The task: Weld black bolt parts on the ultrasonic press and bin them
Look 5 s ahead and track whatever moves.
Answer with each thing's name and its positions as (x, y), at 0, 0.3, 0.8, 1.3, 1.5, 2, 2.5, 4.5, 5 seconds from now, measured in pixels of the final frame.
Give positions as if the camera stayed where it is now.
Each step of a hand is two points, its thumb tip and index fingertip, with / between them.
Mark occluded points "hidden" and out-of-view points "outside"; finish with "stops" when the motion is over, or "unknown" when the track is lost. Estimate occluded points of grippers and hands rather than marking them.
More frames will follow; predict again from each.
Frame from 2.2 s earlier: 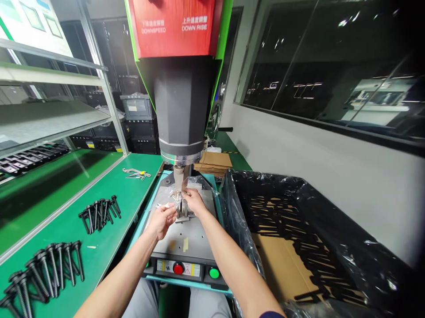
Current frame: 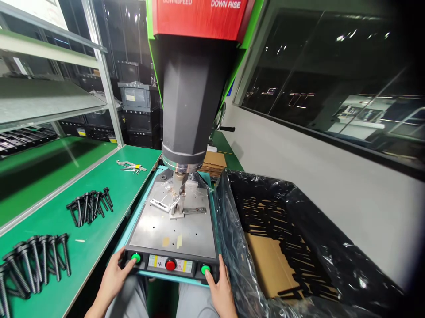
black plastic bolt with cap: (177, 205) (177, 205) (177, 205) (178, 201) (177, 200) (180, 230) (150, 244) hidden hidden
clear plastic film: (168, 198) (168, 198) (168, 198) (168, 193) (168, 188) (168, 199) stops
left hand: (134, 257)/(128, 248) (137, 244)/(133, 237) (175, 206)/(172, 206) (172, 197)/(170, 200) (172, 193)/(169, 195) (173, 209)/(170, 213) (153, 257)/(156, 255) unknown
right hand: (209, 268)/(218, 255) (215, 261)/(220, 252) (186, 220)/(186, 213) (180, 196)/(180, 188) (178, 192)/(177, 188) (183, 219)/(185, 215) (148, 244)/(151, 234) unknown

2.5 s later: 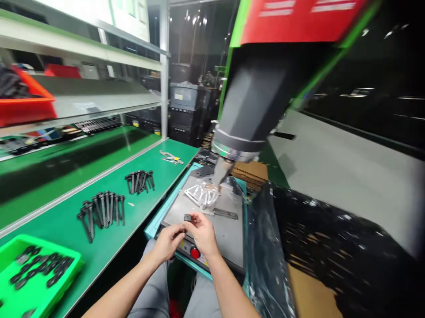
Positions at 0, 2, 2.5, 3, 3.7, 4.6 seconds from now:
black plastic bolt shaft: hidden hidden hidden (240, 273) (185, 250) (189, 259)

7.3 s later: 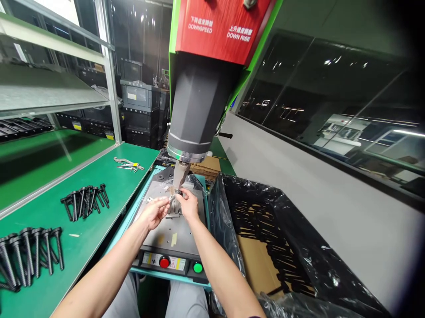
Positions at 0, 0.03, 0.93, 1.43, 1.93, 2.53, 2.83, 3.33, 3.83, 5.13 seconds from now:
black plastic bolt shaft: (177, 201) (177, 200) (174, 205) (174, 205) (174, 205) (174, 205) (174, 205) (174, 205) (174, 205) (180, 217)
small black plastic cap: (179, 192) (179, 191) hidden hidden hidden hidden hidden hidden hidden (184, 208)
left hand: (169, 200)/(166, 198) (169, 199)/(166, 198) (171, 202)/(166, 203) (168, 207)/(164, 208) (143, 225)/(139, 223) (130, 250)/(125, 235) (130, 251)/(125, 235) (130, 251)/(124, 236) (162, 212)/(161, 213) (172, 205)/(168, 208)
right hand: (177, 195)/(178, 190) (177, 194)/(178, 189) (187, 201)/(185, 199) (192, 225)/(192, 221) (205, 245)/(206, 236) (203, 268)/(209, 249) (203, 269)/(209, 249) (203, 266)/(209, 250) (187, 225)/(185, 221) (180, 211)/(183, 208)

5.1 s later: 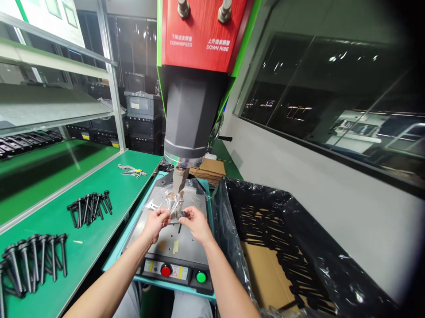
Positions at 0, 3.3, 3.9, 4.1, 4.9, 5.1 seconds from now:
black plastic bolt shaft: (181, 223) hidden hidden outside outside outside
small black plastic cap: hidden hidden (89, 292) (117, 278) (151, 284) (156, 282)
left hand: (172, 210)/(168, 214) outside (84, 296)/(93, 287) (113, 284)/(116, 273) (147, 289)/(145, 281) (152, 286)/(151, 279)

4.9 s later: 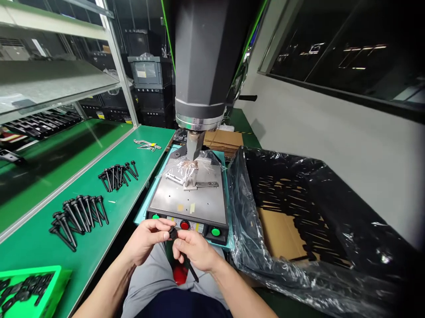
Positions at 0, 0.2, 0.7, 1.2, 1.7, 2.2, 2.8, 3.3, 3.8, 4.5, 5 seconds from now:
black plastic bolt shaft: (185, 257) (189, 257) (191, 243) (196, 187) (191, 173) (190, 174) (190, 179) stops
small black plastic cap: (173, 232) (176, 231) (185, 219) (198, 178) (193, 164) (192, 165) hidden hidden hidden hidden hidden
left hand: (169, 235)/(167, 230) (173, 234)/(172, 228) (186, 220)/(186, 216) (186, 178)/(185, 180) (186, 174)/(182, 173) (185, 174)/(183, 174) (184, 182)/(180, 181) (181, 183)/(178, 184) (157, 205)/(152, 202) (155, 214)/(150, 205) (156, 217)/(150, 206)
right hand: (172, 241)/(175, 252) (180, 237)/(178, 249) (188, 215)/(183, 220) (196, 180)/(196, 175) (191, 166)/(192, 162) (192, 162)/(192, 163) (200, 186)/(201, 186) (207, 194)/(207, 193) (220, 221)/(221, 215) (223, 232)/(229, 222) (222, 234)/(229, 222)

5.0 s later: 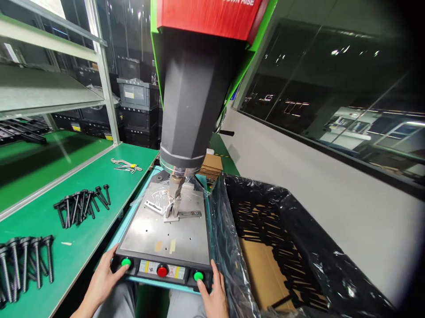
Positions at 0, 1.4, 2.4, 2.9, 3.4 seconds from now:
black plastic bolt shaft: (172, 209) (172, 205) (174, 235) (134, 256) hidden
small black plastic cap: hidden (176, 196) (174, 223) (134, 248) hidden
left hand: (126, 262)/(120, 245) (165, 201)/(162, 201) (163, 218)/(159, 220) (130, 271)/(135, 269) unknown
right hand: (204, 278)/(212, 260) (176, 198)/(176, 191) (174, 227)/(175, 220) (136, 257)/(138, 241) (135, 270)/(136, 260)

